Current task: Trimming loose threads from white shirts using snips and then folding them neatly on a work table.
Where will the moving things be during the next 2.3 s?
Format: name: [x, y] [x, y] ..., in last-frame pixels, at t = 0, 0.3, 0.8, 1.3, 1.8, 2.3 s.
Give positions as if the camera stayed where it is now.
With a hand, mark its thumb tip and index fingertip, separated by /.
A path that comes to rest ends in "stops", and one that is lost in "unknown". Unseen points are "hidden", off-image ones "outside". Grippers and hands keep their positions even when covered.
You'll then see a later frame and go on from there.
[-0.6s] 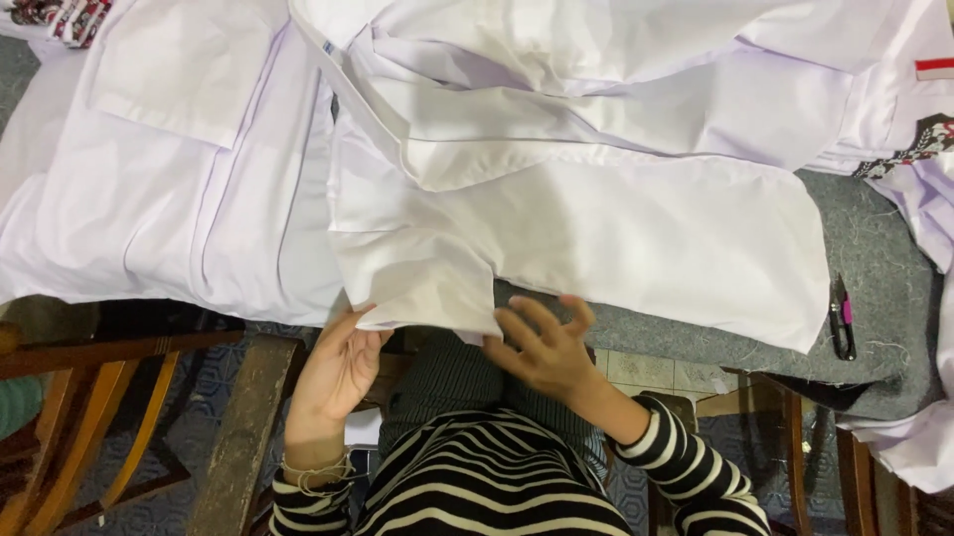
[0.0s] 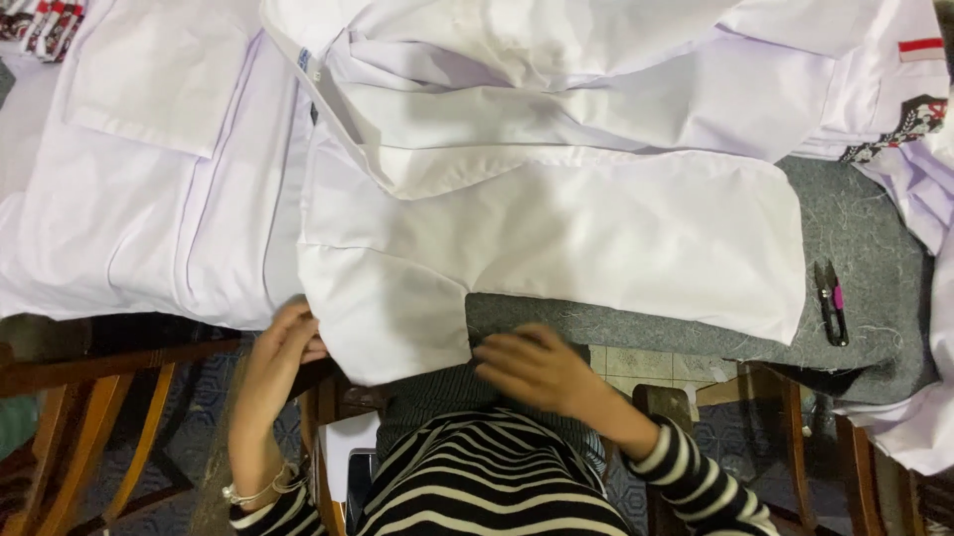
white short-sleeved collared shirt: [537, 153] [542, 150] [549, 153] [550, 181] stops
left hand: [314, 320]/[325, 307] [297, 260]/[297, 260] [310, 225]/[302, 266] [304, 264]/[297, 275] [339, 237]/[292, 224] [353, 229]/[326, 203]
right hand: [500, 370]/[489, 364] [727, 291]/[741, 287] [783, 311]/[789, 321] [822, 322]/[856, 307] [796, 291]/[804, 283] [798, 271]/[794, 264]

